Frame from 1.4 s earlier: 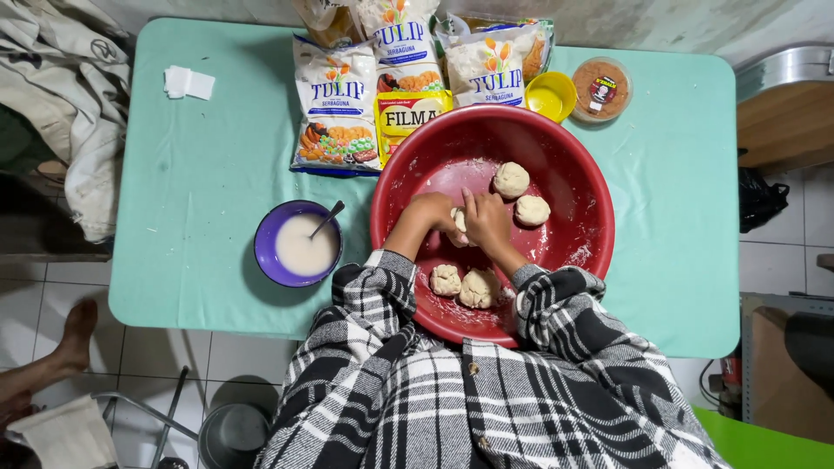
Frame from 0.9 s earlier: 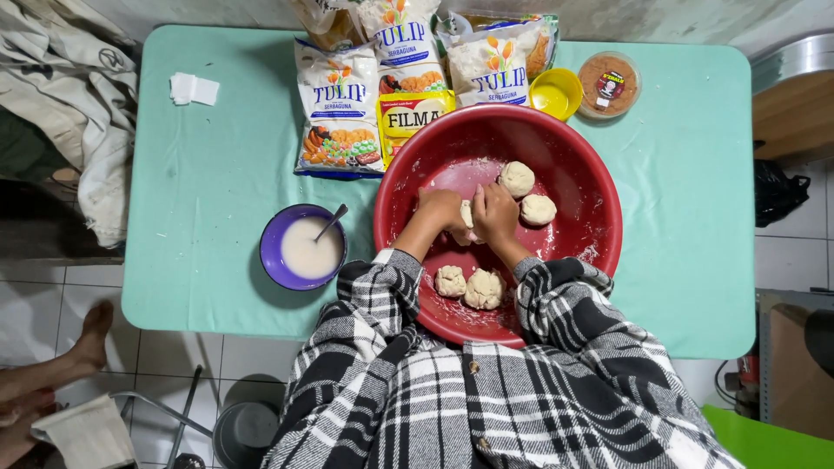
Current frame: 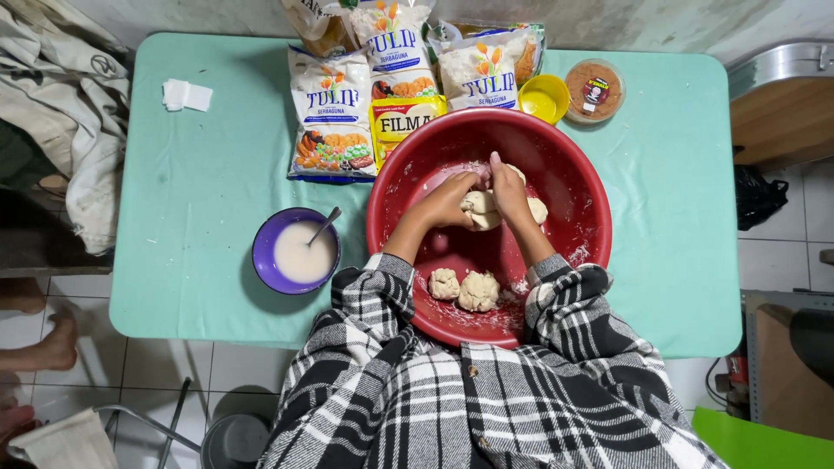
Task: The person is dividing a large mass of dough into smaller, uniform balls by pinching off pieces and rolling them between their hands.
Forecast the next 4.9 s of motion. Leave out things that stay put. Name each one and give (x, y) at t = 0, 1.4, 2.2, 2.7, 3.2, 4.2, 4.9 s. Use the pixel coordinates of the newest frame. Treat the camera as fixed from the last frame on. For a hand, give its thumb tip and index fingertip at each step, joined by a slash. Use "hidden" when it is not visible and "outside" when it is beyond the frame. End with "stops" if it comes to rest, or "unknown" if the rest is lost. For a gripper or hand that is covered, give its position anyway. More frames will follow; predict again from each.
large rough dough lump: (481, 210) (476, 237) (475, 232) (461, 237) (477, 241) (466, 239) (463, 231)
left hand: (474, 231)/(483, 187) (467, 250)/(449, 239) (466, 235)/(452, 222) (436, 201)/(425, 201) (439, 208)/(430, 196) (443, 214)/(436, 209) (451, 214)/(442, 210)
right hand: (491, 154)/(478, 181) (453, 196)/(470, 202) (454, 185)/(467, 191) (443, 191)/(457, 201) (447, 212)/(455, 220) (455, 210)/(470, 216) (458, 194)/(466, 204)

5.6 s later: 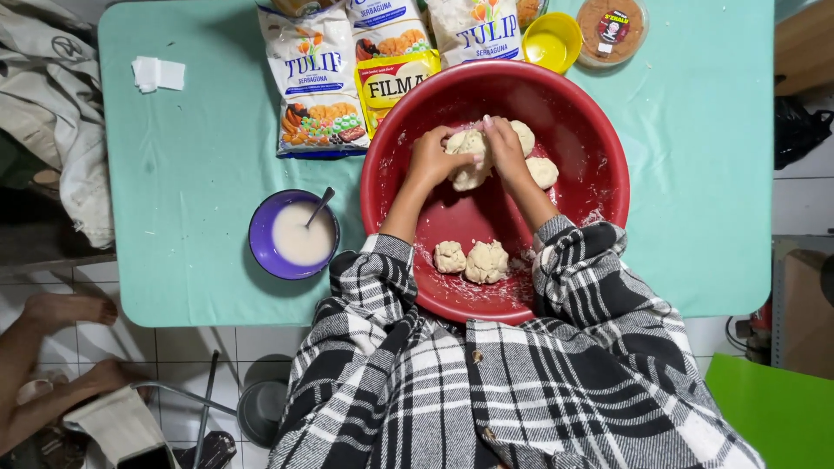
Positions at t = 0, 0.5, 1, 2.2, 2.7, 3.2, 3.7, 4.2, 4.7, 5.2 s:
large rough dough lump: (468, 159) (474, 163) (481, 146) (480, 166) (488, 173) (487, 173) (456, 161) (436, 155) stops
smooth dough ball: (520, 138) (520, 138) hidden hidden hidden hidden (505, 141) (495, 140) (498, 143) (495, 152)
left hand: (477, 160)/(458, 133) (477, 127)/(470, 125) (489, 143)/(465, 96) (485, 141)/(484, 124) (457, 103)/(478, 135) (494, 134)/(492, 143) (467, 142)/(438, 135) (478, 140)/(476, 137) (498, 137)/(485, 172) (493, 142)/(484, 160)
right hand: (489, 116)/(478, 130) (487, 130)/(478, 129) (498, 115)/(491, 114) (499, 120)/(480, 114) (491, 132)/(499, 130) (516, 112)/(504, 135) (502, 143)/(525, 121) (479, 155)/(506, 121) (489, 143)/(501, 133) (538, 113)/(504, 100)

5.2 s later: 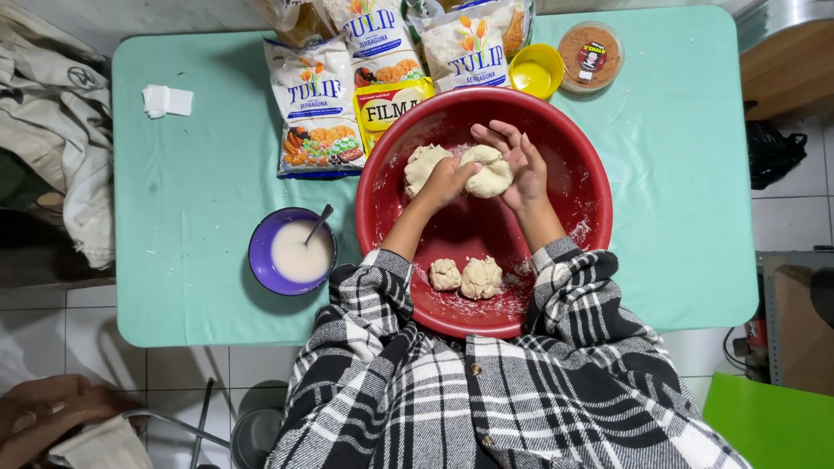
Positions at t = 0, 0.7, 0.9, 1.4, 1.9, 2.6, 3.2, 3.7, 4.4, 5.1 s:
smooth dough ball: (486, 171) (502, 187) (499, 180) (490, 180) (490, 175) (481, 154) (477, 165) (487, 161) (463, 161) (472, 172)
left hand: (484, 161)/(476, 178) (507, 192)/(495, 213) (497, 193)/(481, 205) (489, 193)/(478, 196) (499, 190)/(474, 205) (494, 176)/(486, 166) (480, 158)/(478, 178) (485, 162)/(479, 154) (458, 140)/(457, 135) (470, 145)/(473, 143)
right hand: (524, 134)/(492, 123) (561, 121)/(530, 160) (559, 123)/(508, 141) (488, 134)/(489, 157) (528, 120)/(497, 146) (484, 141)/(482, 169) (475, 159)/(478, 175) (488, 143)/(496, 158) (477, 147)/(476, 135) (481, 147)/(481, 146)

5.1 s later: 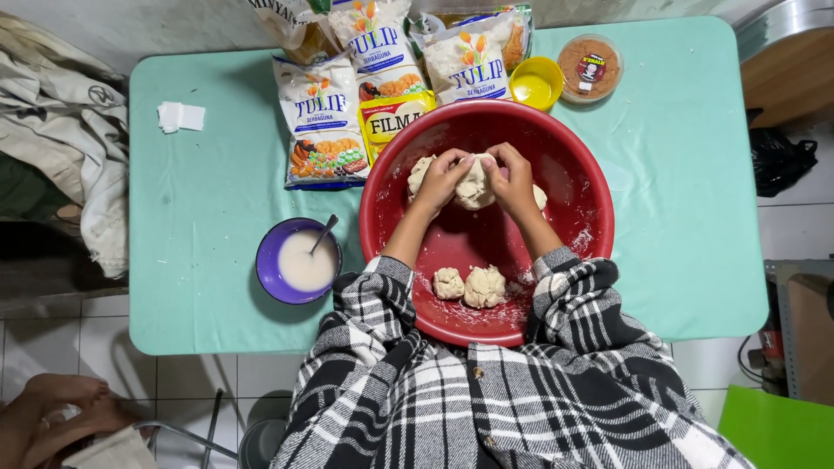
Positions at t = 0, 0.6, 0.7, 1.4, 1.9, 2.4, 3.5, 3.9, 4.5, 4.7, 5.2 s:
smooth dough ball: (474, 181) (470, 179) (476, 177) (479, 162) (488, 161) (483, 154) (496, 152) (491, 154) (479, 184) (477, 183) (472, 182)
left hand: (473, 155)/(475, 153) (466, 151)/(467, 150) (464, 147)/(471, 148) (486, 164)/(476, 184) (493, 164)/(470, 195) (486, 169)/(484, 181) (490, 161)/(492, 175) (473, 152)/(468, 140) (480, 159)/(478, 142) (472, 154)/(471, 154) (475, 156)/(474, 155)
right hand: (483, 157)/(483, 157) (468, 174)/(473, 173) (475, 169)/(481, 173) (481, 158)/(476, 167) (488, 165)/(492, 168) (479, 161)/(480, 159) (484, 161)/(490, 150) (474, 164)/(481, 150) (478, 173)/(479, 162) (477, 169)/(478, 163) (478, 159)/(474, 160)

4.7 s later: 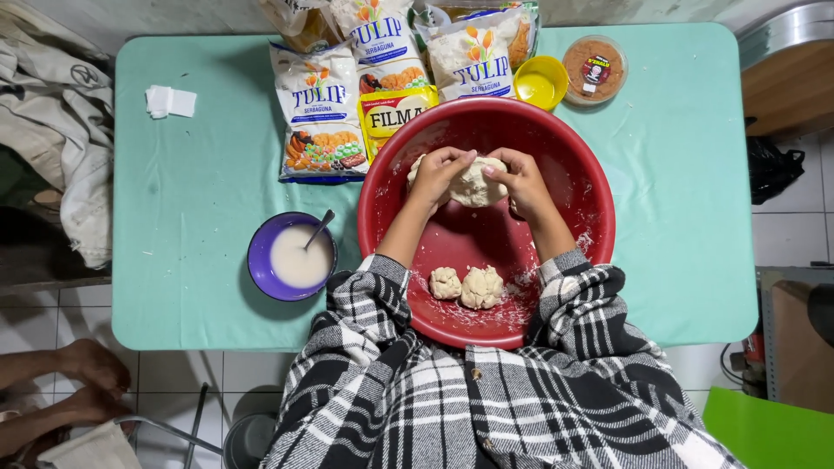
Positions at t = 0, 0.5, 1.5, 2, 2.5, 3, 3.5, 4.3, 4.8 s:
smooth dough ball: (477, 182) (472, 182) (473, 180) (472, 180) (476, 172) (480, 173) (476, 177) (479, 229) (478, 231)
smaller smooth dough ball: (517, 206) (517, 206) (517, 206) (517, 206) (517, 206) (517, 206) (517, 206) (525, 207) (489, 182)
left hand: (473, 153)/(471, 153) (476, 155)/(474, 154) (468, 157)/(469, 154) (475, 160)/(473, 154) (475, 154)/(473, 151) (474, 150)/(478, 150) (471, 156)/(475, 153) (468, 225)/(461, 204) (500, 179)/(481, 194)
right hand: (479, 169)/(479, 162) (479, 158)/(475, 159) (469, 170)/(474, 150) (472, 167)/(475, 156) (488, 153)/(490, 149) (471, 167)/(481, 161) (468, 165)/(476, 159) (521, 223)/(522, 194) (495, 164)/(493, 159)

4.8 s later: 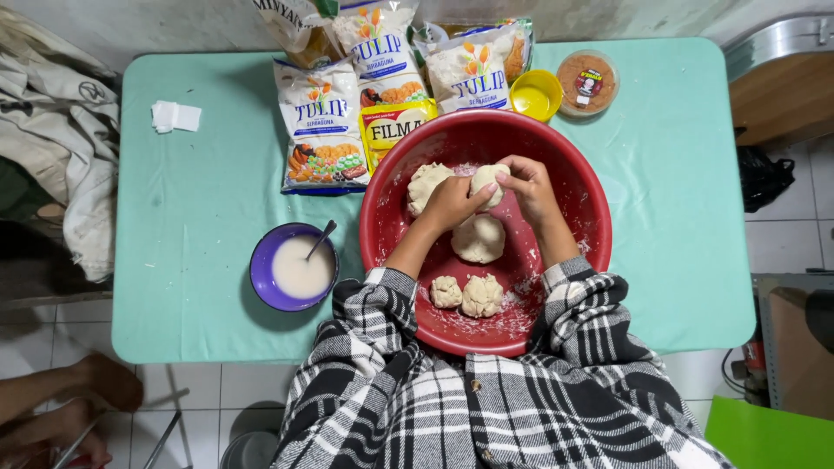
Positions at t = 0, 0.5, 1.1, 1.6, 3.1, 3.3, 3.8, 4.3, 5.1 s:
smaller smooth dough ball: (489, 185) (471, 171) (487, 159) (486, 160) (482, 184) (484, 184) (485, 187) (473, 177) (481, 166)
left hand: (498, 188)/(479, 203) (469, 167)/(466, 190) (478, 161)/(468, 189) (475, 164)/(478, 191) (482, 165)/(481, 161) (487, 175)/(475, 174) (487, 180)/(481, 176) (464, 153)/(459, 165) (476, 161)/(468, 188)
right hand: (493, 173)/(490, 168) (479, 169)/(484, 203) (494, 158)/(495, 189) (487, 169)/(498, 200) (483, 164)/(482, 167) (486, 165)/(490, 169) (487, 163)/(484, 165) (483, 161)/(482, 161) (492, 157)/(488, 168)

